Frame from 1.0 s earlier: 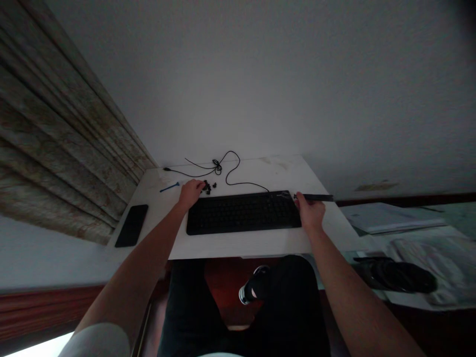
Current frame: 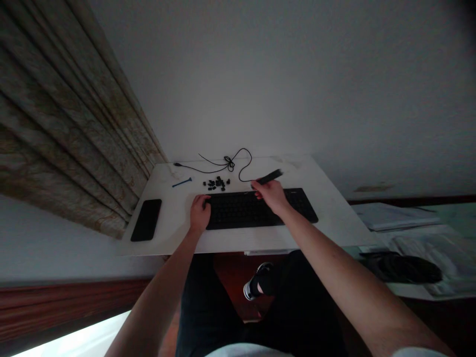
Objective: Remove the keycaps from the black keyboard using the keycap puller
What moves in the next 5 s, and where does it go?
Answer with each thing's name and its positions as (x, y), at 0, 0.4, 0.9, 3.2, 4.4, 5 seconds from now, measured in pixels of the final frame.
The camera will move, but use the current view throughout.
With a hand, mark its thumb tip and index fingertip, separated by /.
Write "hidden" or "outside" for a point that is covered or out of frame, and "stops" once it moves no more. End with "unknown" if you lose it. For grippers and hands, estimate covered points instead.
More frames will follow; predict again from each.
black-handled keycap puller: (263, 180) (221, 183) (218, 185) hidden (320, 183) (226, 185)
left hand: (206, 205)/(211, 199) (212, 205)/(214, 196) (207, 201)/(211, 200) (208, 194)/(211, 192) (213, 204)/(218, 199) (216, 202)/(218, 199)
right hand: (251, 182)/(253, 185) (211, 190)/(216, 194) (209, 193)/(214, 195) unknown

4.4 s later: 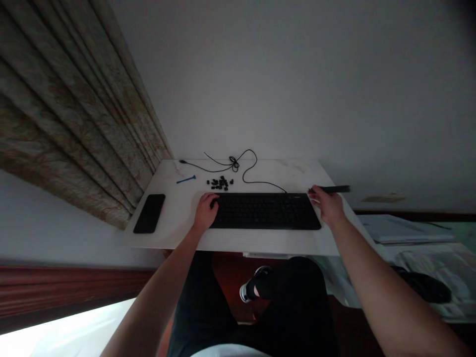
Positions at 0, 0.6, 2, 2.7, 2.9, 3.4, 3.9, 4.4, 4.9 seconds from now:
black-handled keycap puller: (326, 189) (230, 184) (224, 187) (223, 189) (223, 190) (219, 169) (325, 187) (325, 199) (324, 200)
black keycap: hidden hidden hidden hidden hidden hidden hidden (208, 189) (216, 181)
left hand: (215, 202)/(220, 198) (218, 200)/(221, 197) (219, 200)/(221, 197) (219, 200)/(221, 196) (219, 200)/(221, 196) (220, 200)/(222, 200) (213, 195)/(215, 197) (215, 188)/(215, 190) (216, 184)/(219, 182)
right hand: (309, 187)/(311, 190) (220, 190)/(225, 195) (217, 195)/(216, 196) (216, 196)/(217, 197) (216, 196)/(217, 197) (214, 177)/(216, 179) (308, 186)/(308, 187) (314, 197)/(313, 202) (313, 197)/(312, 203)

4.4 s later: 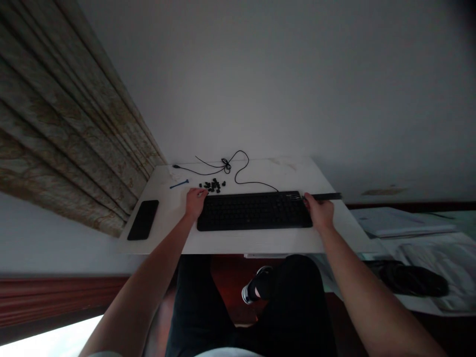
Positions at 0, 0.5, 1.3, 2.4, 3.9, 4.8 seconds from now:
black-handled keycap puller: (316, 196) (316, 197) (306, 189) (222, 186) (220, 191) (289, 177)
black keycap: (200, 192) (208, 184) hidden hidden hidden hidden
left hand: (207, 191)/(208, 193) (208, 187)/(211, 185) (208, 204)/(216, 199) (213, 202)/(216, 201) (216, 202)/(219, 194) (213, 204)/(219, 203)
right hand: (305, 195)/(306, 200) (305, 195)/(305, 201) (292, 186)/(295, 190) (214, 194)/(218, 196) (212, 199)/(213, 199) (277, 177)/(278, 179)

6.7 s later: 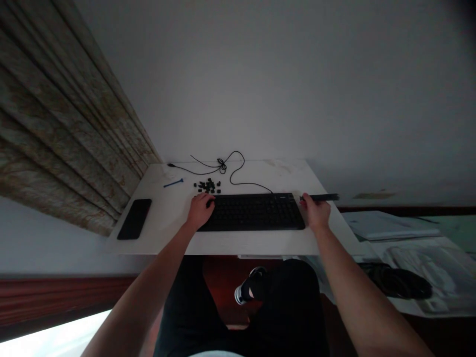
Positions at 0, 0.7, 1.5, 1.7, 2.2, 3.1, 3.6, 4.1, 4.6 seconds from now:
black-handled keycap puller: (314, 197) (234, 187) (221, 187) (220, 188) (218, 191) (290, 193) (305, 197) (310, 198) (311, 198)
left hand: (211, 202)/(215, 199) (211, 206)/(215, 196) (212, 203)/(215, 203) (215, 203)/(216, 204) (215, 201)/(216, 202) (215, 207)/(221, 202) (248, 257)/(257, 248) (221, 194)/(226, 196) (219, 184)/(219, 174)
right hand: (304, 195)/(303, 199) (224, 191)/(229, 197) (212, 197)/(215, 199) (212, 197)/(213, 200) (211, 196)/(211, 198) (280, 190)/(281, 192) (295, 192)/(294, 195) (300, 194)/(299, 199) (301, 194)/(299, 200)

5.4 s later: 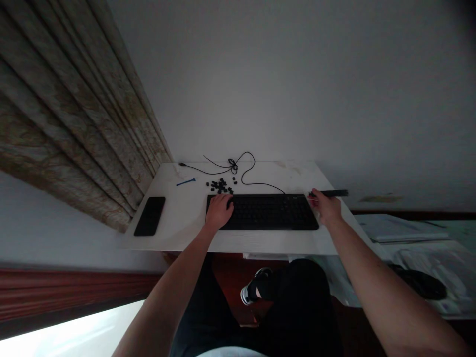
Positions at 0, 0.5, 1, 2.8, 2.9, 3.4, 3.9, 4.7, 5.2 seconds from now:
black-handled keycap puller: (324, 193) (250, 188) (242, 185) (243, 186) (241, 186) stops
right hand: (310, 190)/(311, 194) (240, 192)/(243, 197) (233, 192)/(235, 196) (234, 193)/(234, 195) (233, 193)/(234, 194) (233, 197)/(232, 198) stops

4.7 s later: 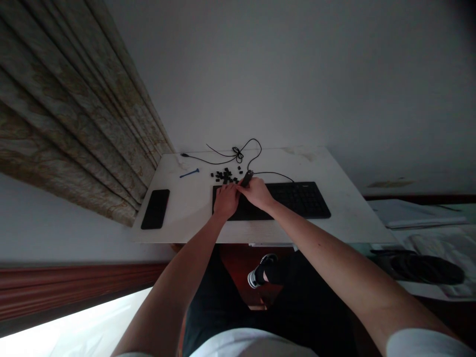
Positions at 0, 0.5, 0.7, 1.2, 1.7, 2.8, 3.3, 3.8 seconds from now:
black-handled keycap puller: (245, 180) (247, 179) (246, 174) (295, 171) (338, 186) (338, 187) (326, 180) (257, 176)
right hand: (238, 187)/(237, 189) (238, 185)/(237, 189) (239, 183)/(238, 186) (281, 174)/(282, 175) (323, 183)/(324, 188) (328, 183)/(326, 189) (311, 178)/(312, 181) (248, 184)/(252, 190)

